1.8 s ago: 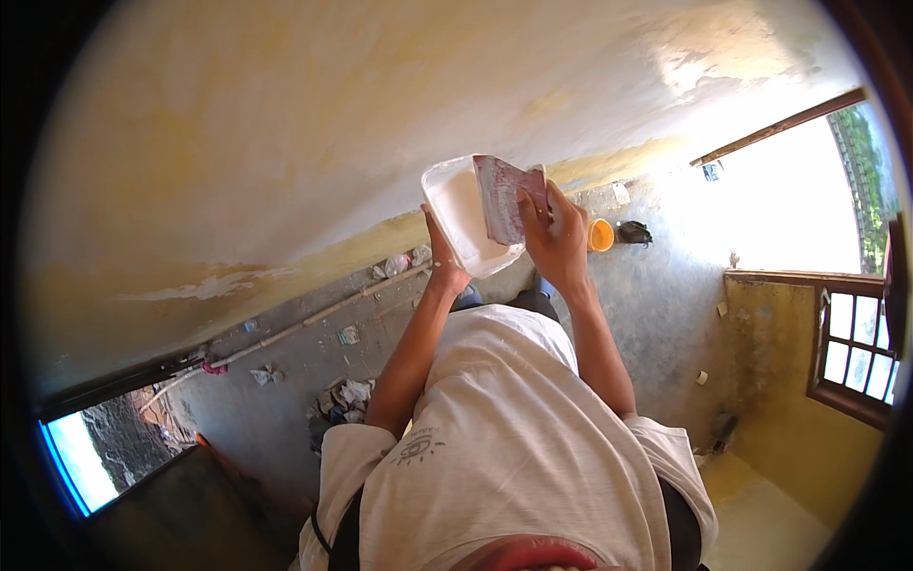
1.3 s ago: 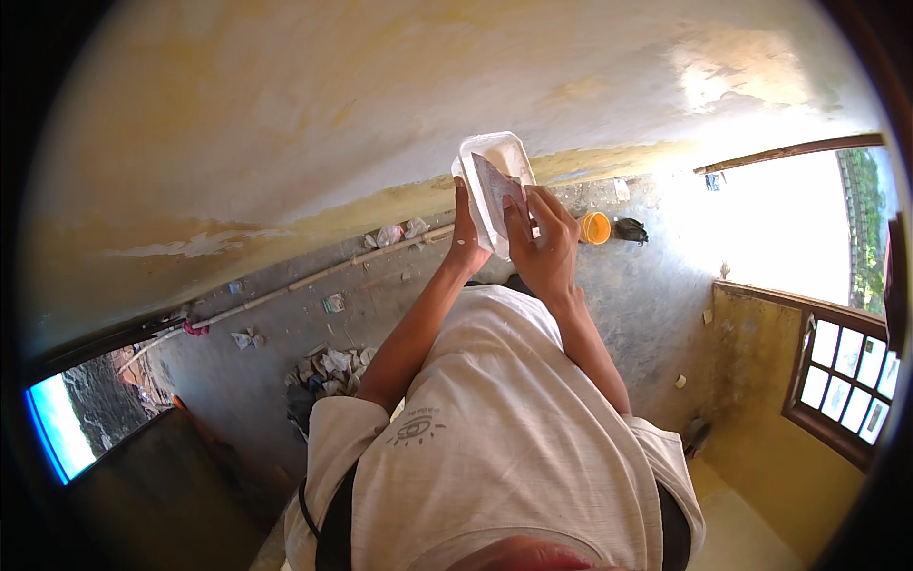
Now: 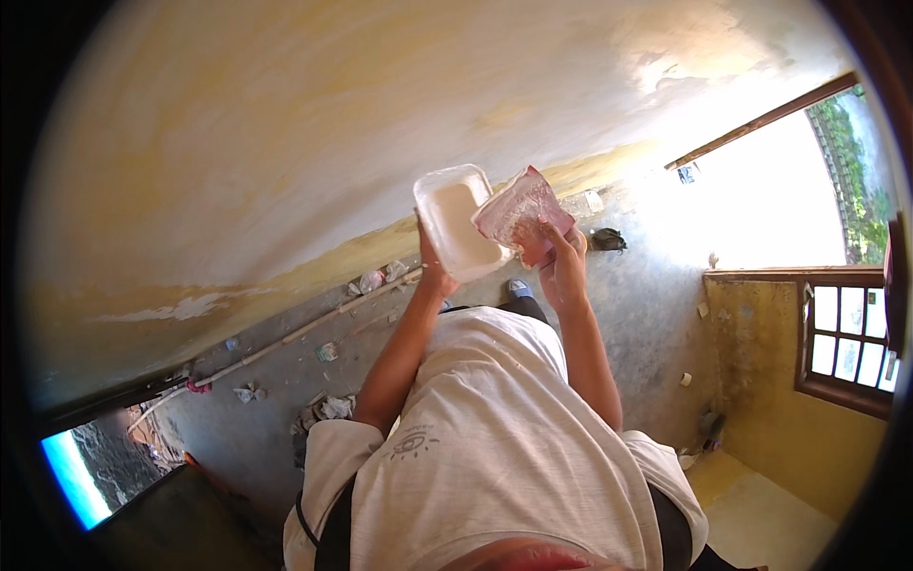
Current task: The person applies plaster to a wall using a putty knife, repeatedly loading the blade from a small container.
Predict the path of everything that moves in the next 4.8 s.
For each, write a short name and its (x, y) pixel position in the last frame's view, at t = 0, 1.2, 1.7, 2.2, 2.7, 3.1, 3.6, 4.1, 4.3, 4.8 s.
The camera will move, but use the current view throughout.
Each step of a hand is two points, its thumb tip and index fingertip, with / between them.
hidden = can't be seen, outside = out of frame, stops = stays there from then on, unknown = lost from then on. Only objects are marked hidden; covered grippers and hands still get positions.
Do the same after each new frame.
white plastic plaster container: (461, 221) (482, 288) (480, 310) (486, 305) (483, 305) (472, 307) (449, 298) (492, 256) (512, 252) (521, 238)
red plastic putty knife: (524, 214) (531, 209) (512, 189) (516, 180) (515, 186) (504, 234) (511, 225) (610, 254) (613, 246) (674, 174)
left hand: (424, 214)/(458, 194) (454, 288)/(472, 265) (453, 315)/(467, 289) (463, 309)/(477, 286) (459, 306)/(474, 284) (447, 308)/(464, 287) (423, 294)/(444, 276) (466, 245)/(492, 237) (485, 236)/(511, 226) (494, 226)/(521, 214)
right hand: (544, 219)/(539, 210) (535, 213)/(527, 209) (511, 192)/(508, 188) (517, 174)/(513, 173) (512, 181)/(508, 182) (504, 238)/(500, 238) (517, 236)/(515, 235) (614, 260)/(614, 255) (617, 255)/(621, 247) (677, 191)/(675, 182)

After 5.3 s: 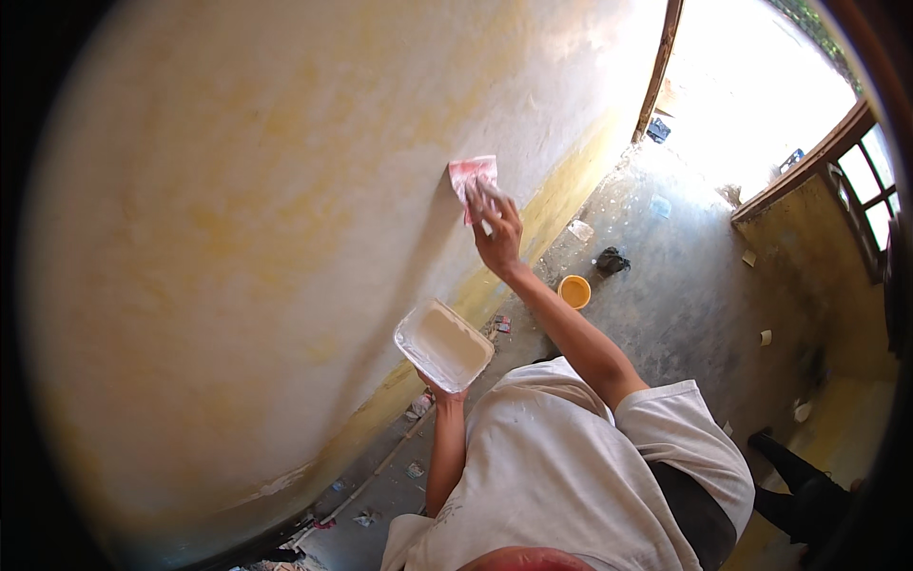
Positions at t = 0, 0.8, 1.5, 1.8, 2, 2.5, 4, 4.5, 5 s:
white plastic plaster container: (444, 345) (447, 338) (460, 322) (457, 317) (459, 317) (452, 337) (393, 406) stops
red plastic putty knife: (474, 181) (508, 58) hidden hidden outside (432, 9) (192, 139) outside (309, 342)
left hand: (413, 350)/(433, 326) (411, 345)/(434, 321) (420, 321)/(445, 297) (417, 322)/(439, 295) (422, 322)/(442, 296) (414, 334)/(442, 309) (363, 415)/(377, 390) stops
right hand: (474, 210)/(468, 184) (515, 89)/(506, 62) unknown

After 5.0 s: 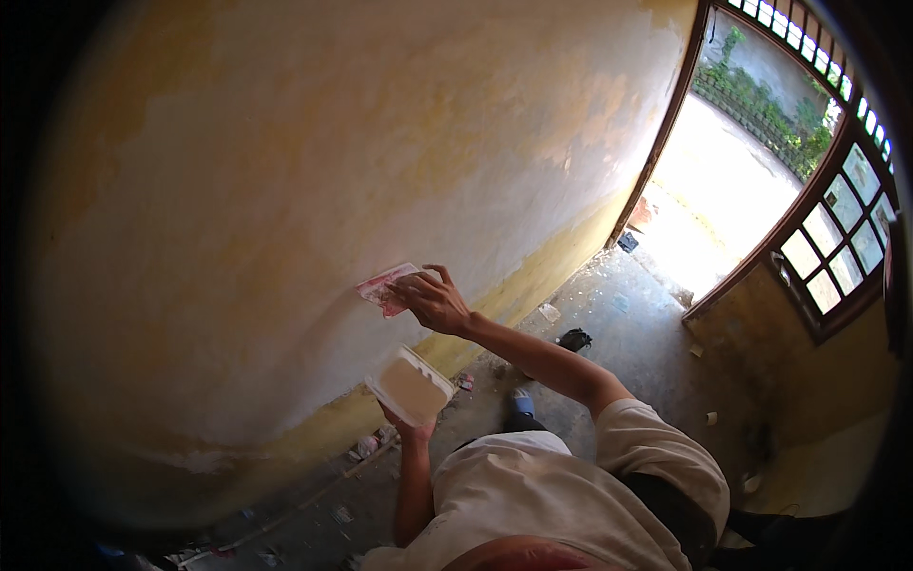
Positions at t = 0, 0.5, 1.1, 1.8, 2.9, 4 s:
white plastic plaster container: (411, 387) (419, 382) (412, 383) (467, 341) (392, 397) (355, 436)
red plastic putty knife: (388, 287) outside (441, 188) (462, 243) (553, 138) (348, 293)
left hand: (377, 392)/(396, 369) (387, 386)/(407, 364) (382, 392)/(395, 364) (442, 353)/(454, 327) (362, 397)/(380, 379) (328, 442)/(342, 421)
right hand: (409, 301)/(389, 289) outside (462, 205)/(445, 184) (483, 253)/(465, 243) (547, 155)/(551, 143) (352, 325)/(347, 305)

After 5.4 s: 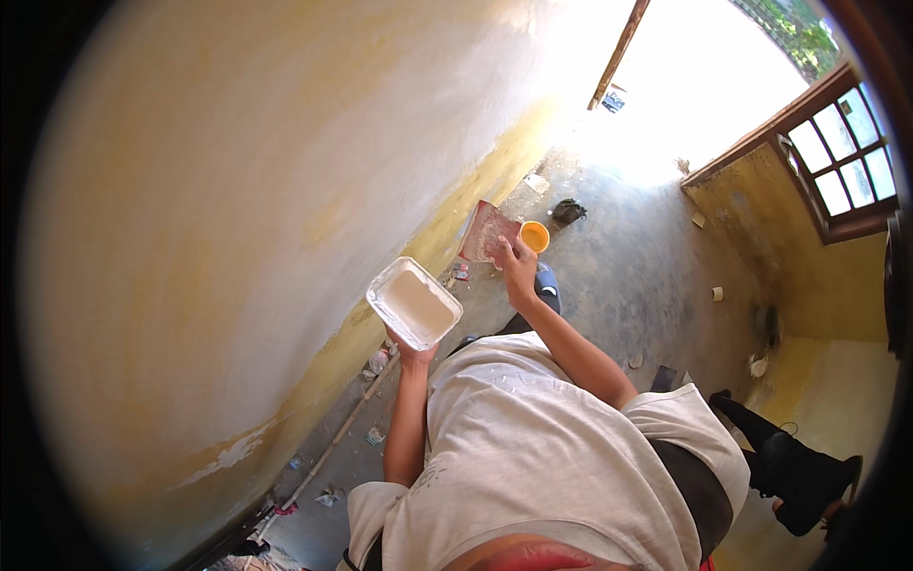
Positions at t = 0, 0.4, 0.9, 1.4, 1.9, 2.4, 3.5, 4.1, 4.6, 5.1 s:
white plastic plaster container: (415, 303) (460, 256) (479, 264) (501, 227) (526, 243) (546, 254) (553, 273) (550, 282) (554, 278) (560, 272)
red plastic putty knife: (489, 233) (537, 212) (550, 173) (522, 157) (548, 203) (575, 219) (571, 258) (567, 255) (572, 249) (574, 243)
left hand: (390, 305)/(407, 286) (436, 258)/(454, 240) (460, 273)/(471, 254) (476, 236)/(484, 213) (497, 249)/(510, 214) (512, 260)/(536, 227) (523, 276)/(540, 242) (519, 288)/(537, 254) (518, 287)/(541, 254) (520, 284)/(545, 248)
right hand: (499, 241)/(493, 240) (545, 218)/(542, 211) (559, 177)/(554, 174) (536, 150)/(531, 148) (561, 199)/(556, 191) (588, 218)/(583, 211) (583, 248)/(577, 240) stops

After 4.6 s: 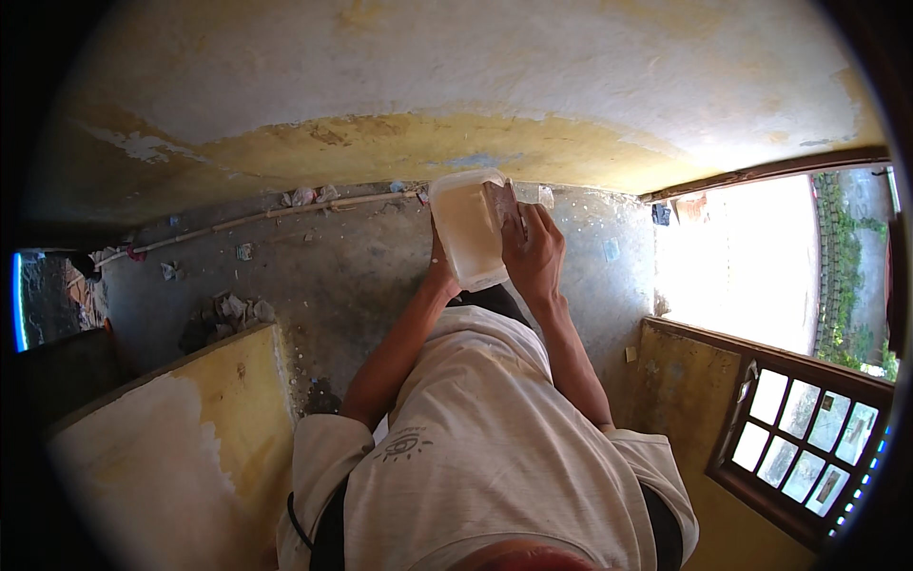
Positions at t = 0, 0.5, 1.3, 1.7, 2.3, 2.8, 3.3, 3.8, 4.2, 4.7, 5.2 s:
white plastic plaster container: (471, 228) (480, 229) (481, 232) (465, 230) (459, 226) (462, 221) (461, 226) (458, 230) (478, 238) (525, 233) (611, 244)
red plastic putty knife: (504, 208) (510, 206) (510, 210) (500, 213) (491, 212) (504, 209) (487, 213) (477, 225) (506, 221) (566, 222) (649, 249)
left hand: (438, 205)/(480, 201) (441, 204)/(488, 201) (439, 208)/(484, 202) (432, 208)/(475, 202) (428, 210)/(468, 199) (436, 207)/(467, 198) (449, 210)/(477, 202) (440, 213)/(477, 204) (462, 220)/(493, 211) (515, 219)/(536, 213) (604, 232)/(620, 231)
right hand: (509, 218)/(512, 212) (511, 214)/(512, 206) (516, 216)/(518, 207) (509, 222)/(511, 211) (501, 223)/(504, 215) (512, 218)/(514, 207) (494, 224)/(497, 214) (496, 234)/(501, 231) (514, 238)/(522, 243) (576, 238)/(579, 243) (652, 262)/(652, 266)

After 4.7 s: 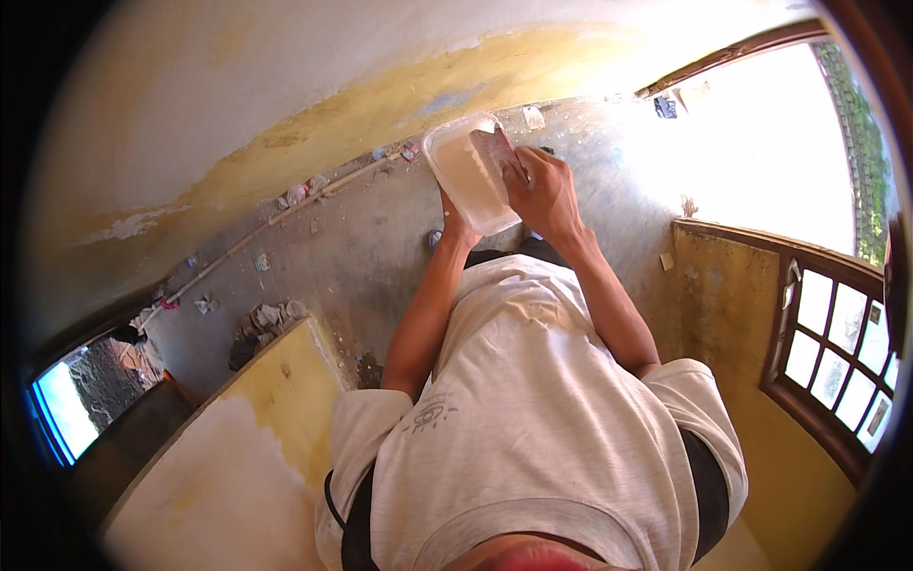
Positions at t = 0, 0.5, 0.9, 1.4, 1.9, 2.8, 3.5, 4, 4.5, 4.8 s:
white plastic plaster container: (472, 174) (581, 157) (608, 156) (579, 148) (511, 132) (510, 108) (689, 128) (726, 88) (706, 14) (691, 7)
red plastic putty knife: (496, 154) (620, 156) (659, 148) (625, 140) (552, 108) (559, 94) (735, 155) (802, 103) hidden hidden
left hand: (455, 164)/(480, 149) (567, 147)/(590, 140) (585, 138)/(615, 140) (564, 139)/(582, 130) (482, 122)/(514, 108) (487, 85)/(532, 82) (695, 146)/(691, 118) (710, 63)/(725, 71) outside outside
right hand: (512, 169)/(520, 172) (628, 170)/(630, 175) (663, 165)/(663, 172) (631, 151)/(632, 150) (559, 123)/(563, 123) (577, 96)/(578, 102) (745, 178)/(742, 165) (809, 124)/(806, 110) unknown

